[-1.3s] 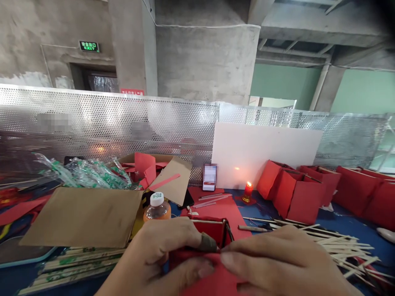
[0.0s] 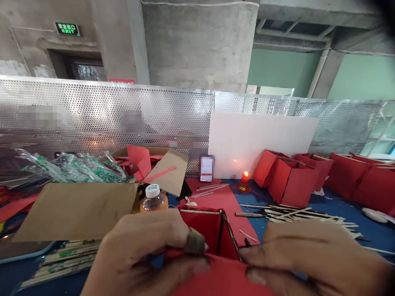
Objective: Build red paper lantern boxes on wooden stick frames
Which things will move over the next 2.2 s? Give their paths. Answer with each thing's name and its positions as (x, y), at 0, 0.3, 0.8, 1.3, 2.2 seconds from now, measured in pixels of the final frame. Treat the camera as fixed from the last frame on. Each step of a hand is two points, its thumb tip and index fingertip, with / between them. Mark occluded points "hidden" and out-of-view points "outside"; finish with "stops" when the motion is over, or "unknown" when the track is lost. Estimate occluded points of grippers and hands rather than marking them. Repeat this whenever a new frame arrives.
folded red paper sheet: (216, 280) (214, 262) (205, 259) (209, 179) (211, 184)
red paper lantern box with stick frame: (207, 234) (207, 234) (207, 234) (207, 234) (218, 231)
left hand: (209, 257)/(199, 263) (200, 229)/(187, 243) unknown
right hand: (240, 260)/(244, 262) (233, 238)/(233, 234) (248, 216)/(247, 223) (249, 201)/(235, 201) (216, 186)/(216, 183)

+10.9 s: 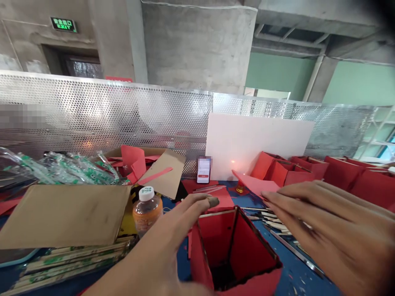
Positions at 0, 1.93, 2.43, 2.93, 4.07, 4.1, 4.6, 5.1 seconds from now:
folded red paper sheet: (256, 184) (207, 221) (239, 180) (261, 176) (202, 255) (201, 255) (202, 267) (207, 273)
red paper lantern box with stick frame: (233, 255) hidden (206, 252) (213, 236) stops
right hand: (278, 202)/(264, 200) (208, 231)/(210, 229) (251, 174)/(244, 166) (289, 167)/(299, 154) (226, 216)/(230, 229) (225, 217)/(230, 229) (222, 231)/(227, 238) (222, 236)/(220, 233)

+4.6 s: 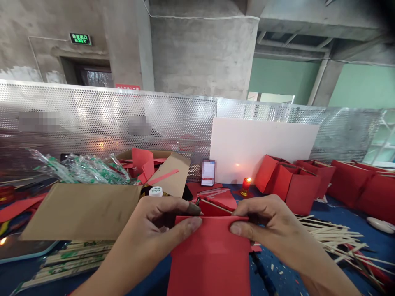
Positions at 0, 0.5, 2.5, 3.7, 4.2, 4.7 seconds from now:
folded red paper sheet: (210, 257) (215, 261) (223, 284) (217, 282) (219, 284) (208, 272)
left hand: (201, 217)/(202, 216) (202, 234)/(203, 220) (200, 264)/(204, 241) (195, 268)/(209, 244) (203, 266)/(207, 255) (189, 245)/(186, 233)
right hand: (227, 226)/(232, 233) (227, 230)/(226, 228) (230, 274)/(232, 268) (227, 247)/(248, 262) (231, 251)/(255, 267) (245, 235)/(236, 228)

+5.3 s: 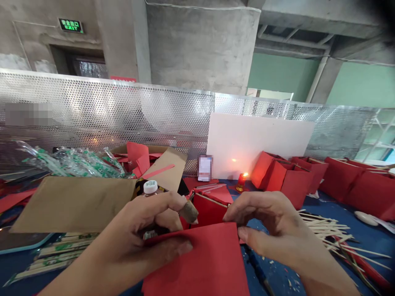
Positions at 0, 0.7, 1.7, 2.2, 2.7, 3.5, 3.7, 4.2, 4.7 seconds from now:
folded red paper sheet: (201, 263) (203, 265) (213, 272) (242, 225) (260, 196) (209, 225) (210, 224) (202, 208) (201, 219)
red paper lantern box with stick frame: (209, 210) (209, 210) (209, 210) (209, 210) (209, 210) (194, 263) (194, 262) (197, 257) (195, 265)
left hand: (186, 238)/(189, 217) (189, 243)/(185, 239) unknown
right hand: (236, 235)/(225, 228) (237, 230)/(234, 231) (221, 257)/(219, 260) unknown

